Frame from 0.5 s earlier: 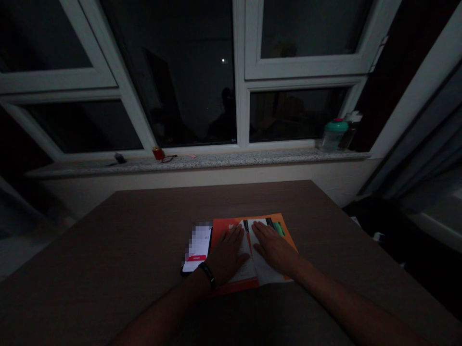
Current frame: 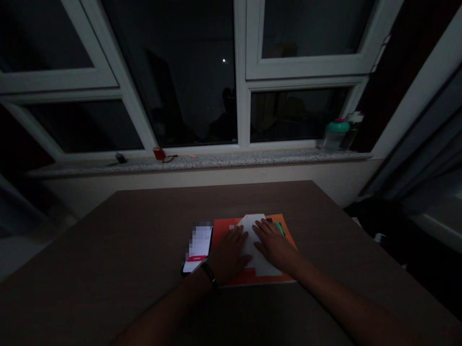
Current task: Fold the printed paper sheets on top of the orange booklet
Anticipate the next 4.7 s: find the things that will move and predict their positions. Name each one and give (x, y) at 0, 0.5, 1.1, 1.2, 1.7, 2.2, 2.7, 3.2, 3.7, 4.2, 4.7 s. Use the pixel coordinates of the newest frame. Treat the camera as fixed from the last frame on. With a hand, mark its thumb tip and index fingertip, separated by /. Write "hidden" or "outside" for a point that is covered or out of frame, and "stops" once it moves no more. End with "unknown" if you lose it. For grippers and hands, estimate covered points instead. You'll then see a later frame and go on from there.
white paper strip: (263, 245) (260, 244) (262, 244) (263, 244) (269, 245) (271, 249) (274, 234) (286, 237) stops
right hand: (258, 243)/(253, 228) (256, 244)/(254, 227) (258, 243)/(255, 226) (259, 243)/(256, 226) (266, 235)/(263, 224) (262, 240)/(255, 231) (274, 236)/(264, 229) (259, 240)/(251, 236) (262, 241)/(255, 235) (265, 239)/(263, 233) (266, 237)/(264, 235)

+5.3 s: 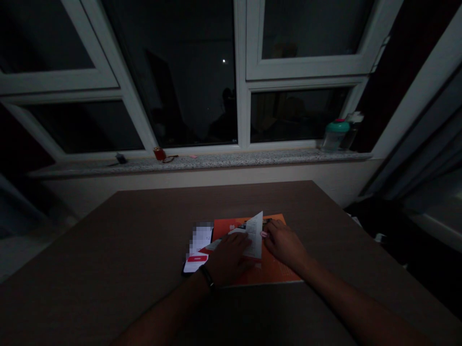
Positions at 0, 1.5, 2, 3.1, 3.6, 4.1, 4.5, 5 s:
white printed paper sheet: (250, 240) (254, 256) (255, 254) (250, 247) (251, 249) (251, 252) (254, 257) (254, 257)
left hand: (256, 265)/(255, 243) (247, 248)/(250, 234) (250, 255)/(254, 238) (244, 247)/(247, 234) (238, 240)/(247, 228) (244, 250)/(248, 234) (235, 243)/(245, 234) (248, 257)/(251, 239)
right hand: (268, 235)/(266, 235) (260, 255)/(250, 245) (261, 248)/(251, 242) (258, 259)/(251, 250) (259, 264)/(255, 263) (260, 269)/(256, 267) (260, 250)/(252, 241) (259, 251)/(251, 237)

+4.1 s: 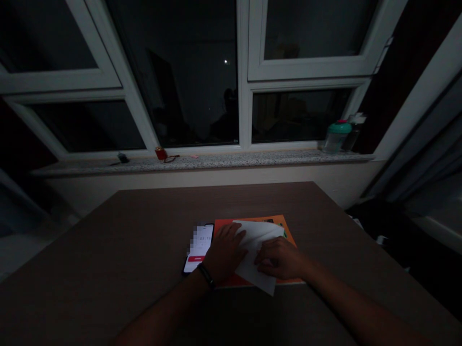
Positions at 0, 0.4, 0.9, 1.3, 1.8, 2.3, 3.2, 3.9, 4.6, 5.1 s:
white printed paper sheet: (252, 253) (254, 258) (254, 258) (250, 254) (244, 252) (244, 252) (254, 254) (258, 254) (254, 245) (255, 243)
left hand: (244, 251)/(248, 235) (236, 243)/(246, 235) (249, 257)/(252, 240) (248, 256)/(247, 239) (240, 248)/(239, 241) (239, 248)/(240, 240) (250, 256)/(252, 242) (250, 266)/(258, 242) (250, 258)/(254, 244) (248, 265)/(258, 248)
right hand: (260, 270)/(257, 267) (260, 251)/(252, 242) (259, 252)/(251, 237) (261, 247)/(254, 234) (268, 239)/(262, 227) (271, 236)/(264, 224) (270, 232)/(265, 221) (265, 238)/(258, 229) (263, 245)/(255, 234) (266, 240)/(256, 233)

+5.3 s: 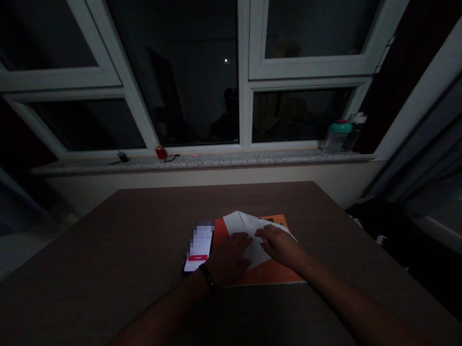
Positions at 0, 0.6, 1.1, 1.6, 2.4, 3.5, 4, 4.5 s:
left hand: (250, 263)/(255, 241) (253, 265)/(254, 241) (252, 265)/(252, 249) (250, 262)/(251, 247) (251, 260)/(253, 256) (251, 260)/(252, 260) stops
right hand: (265, 244)/(255, 236) (264, 243)/(255, 243) (260, 255)/(255, 251) (259, 246)/(254, 249) (261, 254)/(256, 257) (259, 251)/(254, 252) (259, 254)/(255, 257) (259, 255)/(256, 258)

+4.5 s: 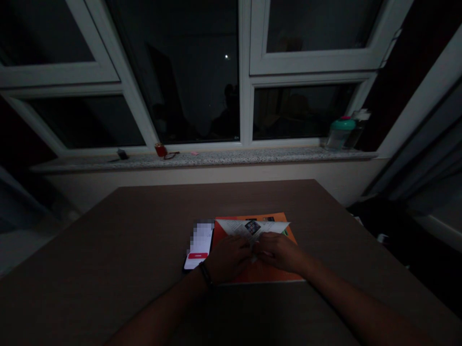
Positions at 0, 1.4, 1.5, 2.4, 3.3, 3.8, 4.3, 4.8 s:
left hand: (250, 259)/(251, 258) (239, 249)/(243, 250) (237, 246)/(242, 250) (247, 259)/(251, 258) (247, 259)/(255, 258) (253, 264)/(253, 262) (254, 267)/(254, 262) (251, 267)/(255, 260)
right hand: (259, 254)/(256, 256) (257, 256)/(252, 248) (257, 258)/(251, 248) (258, 249)/(251, 244) (254, 247)/(246, 234) (254, 253)/(247, 236) (254, 251)/(248, 237) (254, 245)/(251, 234)

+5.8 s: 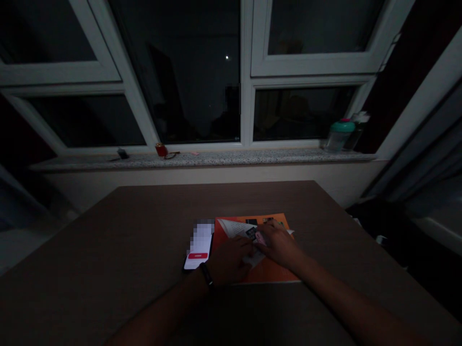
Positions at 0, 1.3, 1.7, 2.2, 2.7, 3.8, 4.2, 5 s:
white printed paper sheet: (251, 238) (249, 237) (249, 237) (250, 237) (247, 233) (247, 233) (243, 233) (244, 235)
left hand: (249, 267)/(255, 259) (250, 267)/(256, 260) (250, 267)/(255, 261) (250, 266)/(253, 261) (247, 255)/(254, 247) (246, 247)/(248, 243) (245, 243)/(248, 244) (248, 253)/(254, 240)
right hand: (258, 244)/(256, 232) (256, 245)/(251, 238) (257, 244)/(247, 229) (261, 242)/(251, 233) (260, 239)/(259, 239) (264, 231)/(263, 234) (263, 234)/(263, 236) (257, 235)/(261, 235)

